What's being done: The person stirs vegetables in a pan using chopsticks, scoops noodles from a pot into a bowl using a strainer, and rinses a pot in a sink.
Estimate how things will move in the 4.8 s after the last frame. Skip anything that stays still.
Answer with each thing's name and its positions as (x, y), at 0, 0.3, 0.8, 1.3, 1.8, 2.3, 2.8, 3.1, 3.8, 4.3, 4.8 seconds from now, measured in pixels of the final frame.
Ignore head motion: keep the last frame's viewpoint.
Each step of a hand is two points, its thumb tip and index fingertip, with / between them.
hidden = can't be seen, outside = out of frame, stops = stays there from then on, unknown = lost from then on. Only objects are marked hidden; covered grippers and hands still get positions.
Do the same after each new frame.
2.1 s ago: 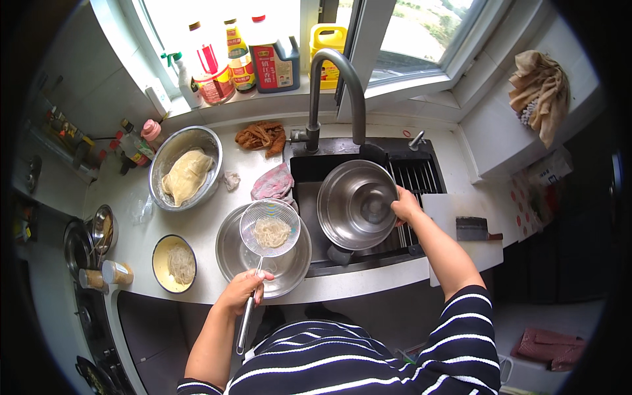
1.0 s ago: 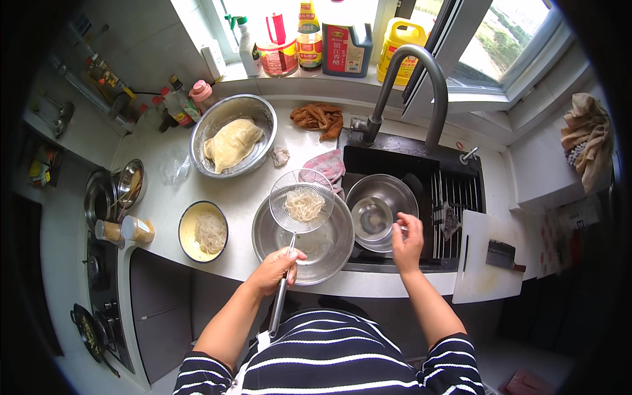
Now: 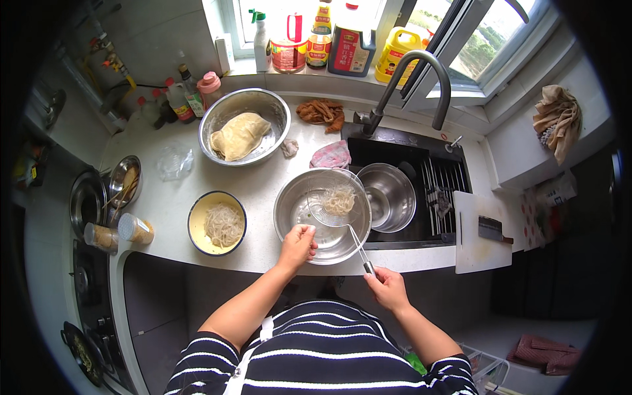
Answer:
wire strainer with long handle: (334, 200) (336, 193) (335, 193) (333, 194) (331, 192) (329, 195) (328, 197) (331, 194) (332, 197) (332, 196) (300, 185)
clump of translucent noodles: (338, 200) (337, 197) (335, 196) (332, 197) (331, 194) (329, 197) (328, 199) (331, 197) (332, 198) (333, 197) (302, 190)
left hand: (313, 227)/(314, 232) (300, 225)/(300, 225) (296, 226)/(296, 225) (297, 226)/(297, 226) (297, 225)/(296, 226) (302, 223)/(302, 223) (303, 223)/(303, 223) (302, 222)/(302, 223) (298, 221)/(298, 221) (298, 221)/(297, 222) (247, 198)/(252, 202)

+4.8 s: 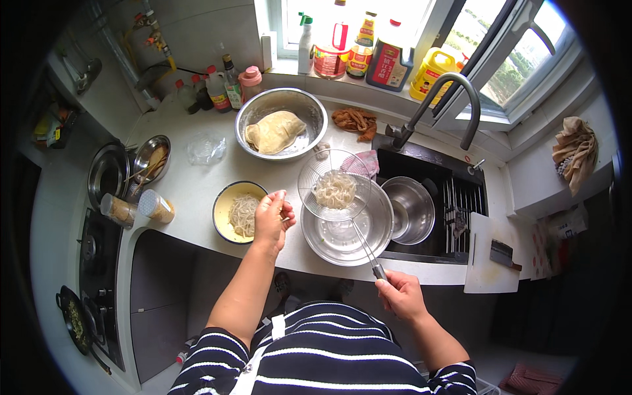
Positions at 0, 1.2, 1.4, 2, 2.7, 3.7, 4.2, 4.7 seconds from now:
wire strainer with long handle: (334, 186) (239, 217) (241, 215) (244, 208) (370, 187) (420, 217) stops
wide steel basin: (347, 220) (347, 220) (347, 220) (347, 220) (347, 220) (356, 207) (392, 188) (410, 183)
clump of translucent noodles: (335, 191) (243, 217) hidden hidden hidden hidden hidden hidden
left hand: (280, 192)/(283, 195) (206, 200)/(205, 197) (237, 204)/(231, 199) (234, 207)/(233, 199) (313, 225)/(312, 218) (315, 208)/(308, 203) (366, 171)/(362, 167) (393, 164)/(392, 157)
right hand: (378, 282)/(377, 288) (321, 264)/(310, 251) (323, 262)/(312, 250) (331, 255)/(318, 244) (400, 279)/(405, 266) (417, 283)/(415, 283) (411, 277)/(410, 283) (413, 273)/(411, 280)

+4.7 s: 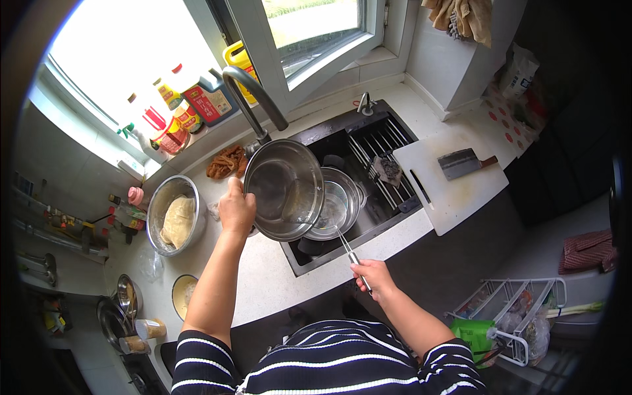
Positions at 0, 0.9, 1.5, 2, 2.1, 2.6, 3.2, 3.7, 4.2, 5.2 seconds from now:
wire strainer with long handle: (327, 208) (322, 212) (321, 213) (321, 214) (321, 213) (320, 213) (320, 209) (317, 198) (229, 233) (180, 305)
wide steel basin: (283, 190) (280, 186) (283, 183) (287, 181) (288, 180) (284, 181) (250, 209) (250, 258) (247, 264) (247, 264)
left hand: (245, 194)/(240, 189) (244, 189)/(237, 183) (248, 188)/(243, 183) (251, 187)/(248, 184) (251, 187)/(249, 184) (246, 190)/(244, 186) (217, 232)/(209, 233) (232, 288)/(225, 290) (229, 294)/(216, 293) (174, 324)/(178, 320)
right hand: (352, 265)/(355, 272) (348, 268)/(351, 275) (347, 269)/(349, 275) (346, 270)/(348, 275) (346, 270)/(348, 275) (346, 270)/(347, 276) (352, 270)/(354, 275) (354, 263)/(354, 266) (301, 298)/(303, 301) (242, 315)/(227, 310)

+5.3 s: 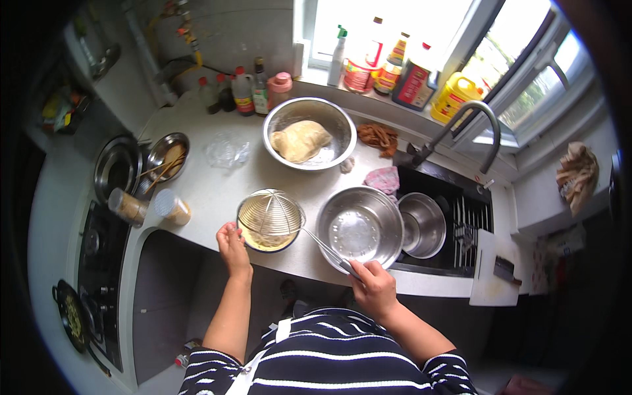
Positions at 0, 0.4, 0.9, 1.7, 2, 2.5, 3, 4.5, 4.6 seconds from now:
steel pot with black handles: (422, 225) (422, 225) (422, 225) (406, 226) (433, 222) (477, 238) (460, 251) (339, 185) (339, 185)
wire strainer with long handle: (272, 216) (410, 219) (419, 218) (388, 286) stops
left hand: (228, 227)/(232, 224) (304, 212)/(304, 205) (381, 223)/(378, 220) (343, 242)/(338, 237) (350, 236)/(346, 230) (413, 247)/(420, 237) (421, 264)/(432, 253) (295, 228)/(300, 226) (293, 226)/(298, 225)
right hand: (355, 276)/(354, 263) (388, 290)/(386, 294) (392, 280)/(388, 286) (426, 246)/(425, 245) (456, 239)/(454, 238) (511, 249)/(511, 249) (510, 249)/(507, 251) (403, 149)/(404, 162) (402, 149)/(404, 162)

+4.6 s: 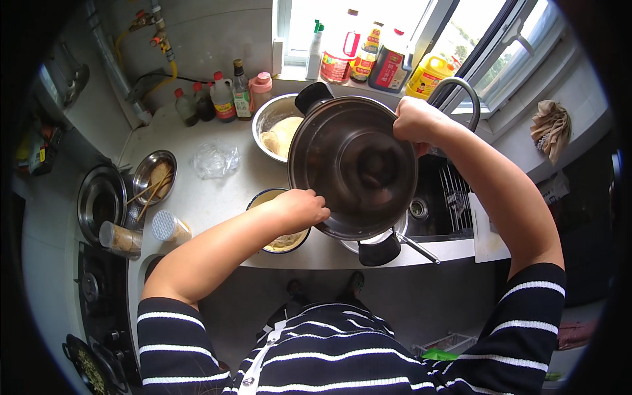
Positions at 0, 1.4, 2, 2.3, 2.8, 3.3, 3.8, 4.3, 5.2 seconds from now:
steel pot with black handles: (354, 168) (356, 180) (366, 164) (372, 169) (366, 181) (368, 184) (373, 179) (385, 170) (482, 199)
left hand: (310, 218)/(314, 216) (327, 211)/(331, 211) (275, 220)/(281, 219) (299, 210)/(305, 207) (360, 201)/(361, 202) (341, 215)/(343, 215) (305, 214)/(309, 216) (288, 211)/(294, 209) (406, 179)/(419, 189)
right hand: (408, 127)/(410, 138) (406, 139)/(406, 144) (416, 125)/(415, 128) (423, 130)/(421, 134) (410, 140)/(405, 141) (414, 143)/(411, 145) (419, 138)/(416, 141) (432, 137)/(430, 140) (504, 187)/(501, 181)

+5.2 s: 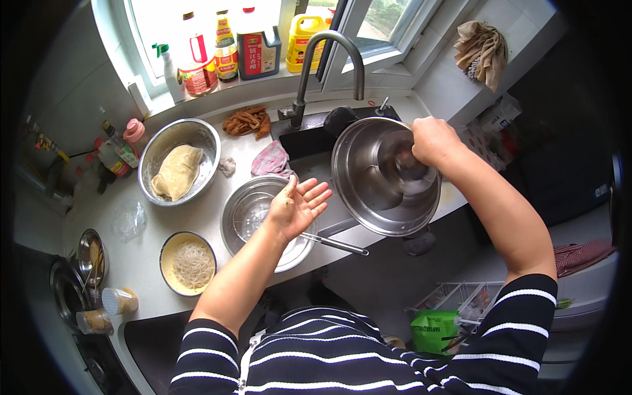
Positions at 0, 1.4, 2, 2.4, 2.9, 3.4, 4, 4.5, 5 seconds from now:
steel pot with black handles: (386, 177) (412, 115) (429, 121) (434, 132) (429, 142) (428, 153) (151, 379) (88, 388) hidden
left hand: (292, 177)/(316, 180) (355, 175)/(360, 175) (341, 163)/(343, 173) (328, 154)/(337, 157) (352, 174)/(338, 162) (382, 179)/(377, 177) (117, 340)/(114, 326) unknown
right hand: (423, 144)/(419, 137) (414, 130)/(408, 108) (425, 127)/(418, 105) (431, 126)/(424, 106) (433, 128)/(429, 114) (460, 121)/(455, 118) (222, 286)/(216, 281) (81, 350)/(81, 348) (77, 349)/(80, 350)

